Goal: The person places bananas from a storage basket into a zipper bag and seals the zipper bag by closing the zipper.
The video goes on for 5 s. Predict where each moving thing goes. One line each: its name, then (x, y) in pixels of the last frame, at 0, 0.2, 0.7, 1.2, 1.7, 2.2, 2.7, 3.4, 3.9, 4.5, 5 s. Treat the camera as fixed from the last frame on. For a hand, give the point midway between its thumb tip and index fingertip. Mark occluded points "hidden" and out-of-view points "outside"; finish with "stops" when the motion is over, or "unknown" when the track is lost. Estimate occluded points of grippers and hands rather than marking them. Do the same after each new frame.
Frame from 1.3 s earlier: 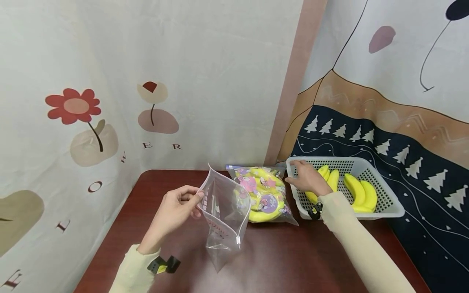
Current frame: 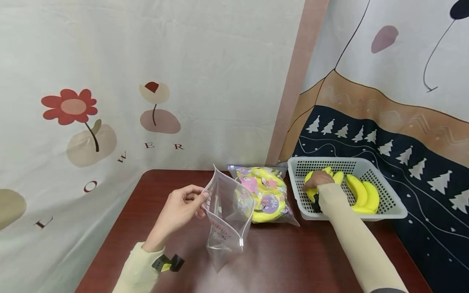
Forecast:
clear zipper bag: (227, 218) (227, 219) (227, 218) (226, 218) (227, 217) (228, 216) (229, 216) (229, 217) (226, 229) (222, 234) (221, 233)
bunch of three bananas: (314, 186) (314, 186) (317, 186) (316, 182) (313, 178) (309, 172) (298, 169) (271, 166) (245, 180) (233, 193) (233, 205)
left hand: (201, 196) (201, 196) (201, 196) (201, 196) (201, 195) (204, 194) (206, 193) (209, 192) (212, 192) (211, 193) (209, 189)
right hand: (305, 187) (306, 186) (310, 184) (311, 181) (311, 175) (311, 170) (299, 169) (278, 176) (251, 189) (234, 194) (234, 215)

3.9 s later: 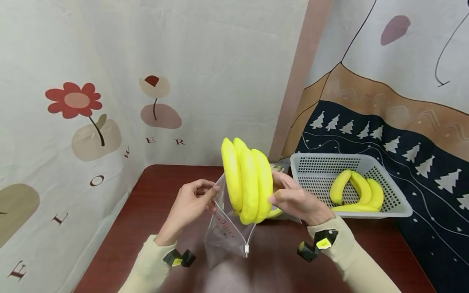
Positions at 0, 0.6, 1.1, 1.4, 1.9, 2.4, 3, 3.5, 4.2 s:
clear zipper bag: (227, 228) (223, 233) (222, 232) (223, 230) (224, 229) (230, 223) (225, 221) (225, 213) (225, 218)
bunch of three bananas: (247, 181) (235, 193) (234, 204) (234, 210) (234, 214) (229, 214) (219, 224) (228, 223) (225, 227)
left hand: (213, 189) (212, 191) (210, 187) (208, 184) (210, 189) (214, 190) (200, 183) (193, 173) (199, 179)
right hand: (253, 188) (235, 192) (235, 213) (236, 220) (236, 222) (227, 200) (257, 215) (237, 209) (245, 196)

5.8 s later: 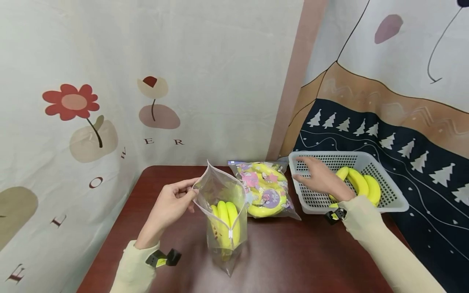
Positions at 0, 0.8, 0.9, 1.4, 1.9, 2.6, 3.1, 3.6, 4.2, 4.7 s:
single banana: (340, 177) (340, 177) (340, 177) (340, 177) (336, 183) (334, 179) (328, 172) (319, 169) (302, 164) (284, 160)
right hand: (289, 167) (325, 165) (328, 167) (339, 179) (332, 187) (329, 178) (324, 167) (315, 162) (295, 159) (277, 156)

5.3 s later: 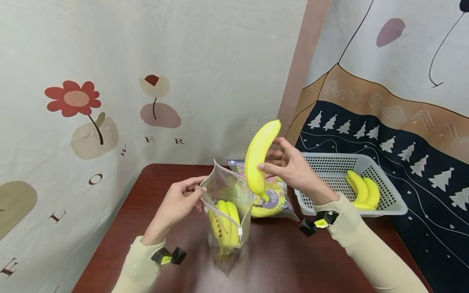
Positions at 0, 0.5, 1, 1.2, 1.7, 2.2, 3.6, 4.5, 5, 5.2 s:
single banana: (256, 160) (232, 171) (222, 187) (220, 194) (216, 214) (210, 226) (209, 230) stops
right hand: (255, 155) (229, 167) (218, 186) (216, 195) (214, 197) (234, 180) (314, 160) (358, 179) (360, 189) (360, 191)

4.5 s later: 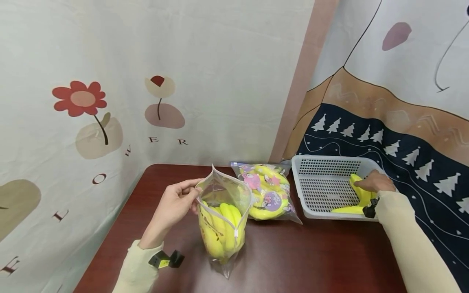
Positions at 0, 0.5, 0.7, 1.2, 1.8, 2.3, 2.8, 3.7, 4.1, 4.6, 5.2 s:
banana bunch with brown stem: (363, 191) (364, 194) (363, 194) (363, 194) (362, 189) (354, 183) (340, 173) (315, 165) (296, 164) (283, 164) (253, 172)
right hand: (362, 183) (364, 192) (363, 194) (363, 193) (364, 183) (357, 174) (340, 164) (315, 152) (299, 149) (281, 149) (249, 157)

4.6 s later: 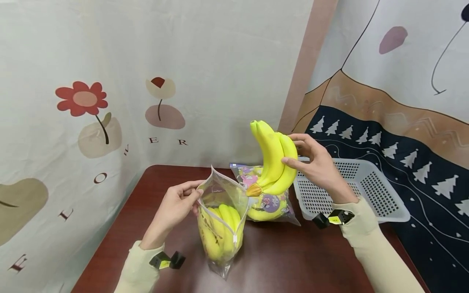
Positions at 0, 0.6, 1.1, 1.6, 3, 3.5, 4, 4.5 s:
bunch of three bananas: (229, 225) (230, 228) (229, 234) (228, 238) hidden hidden hidden hidden
banana bunch with brown stem: (276, 160) (248, 170) (231, 186) (225, 198) (225, 221) (225, 225) stops
right hand: (278, 149) (247, 157) (225, 175) (222, 189) (238, 201) (229, 207) (235, 206) (263, 186)

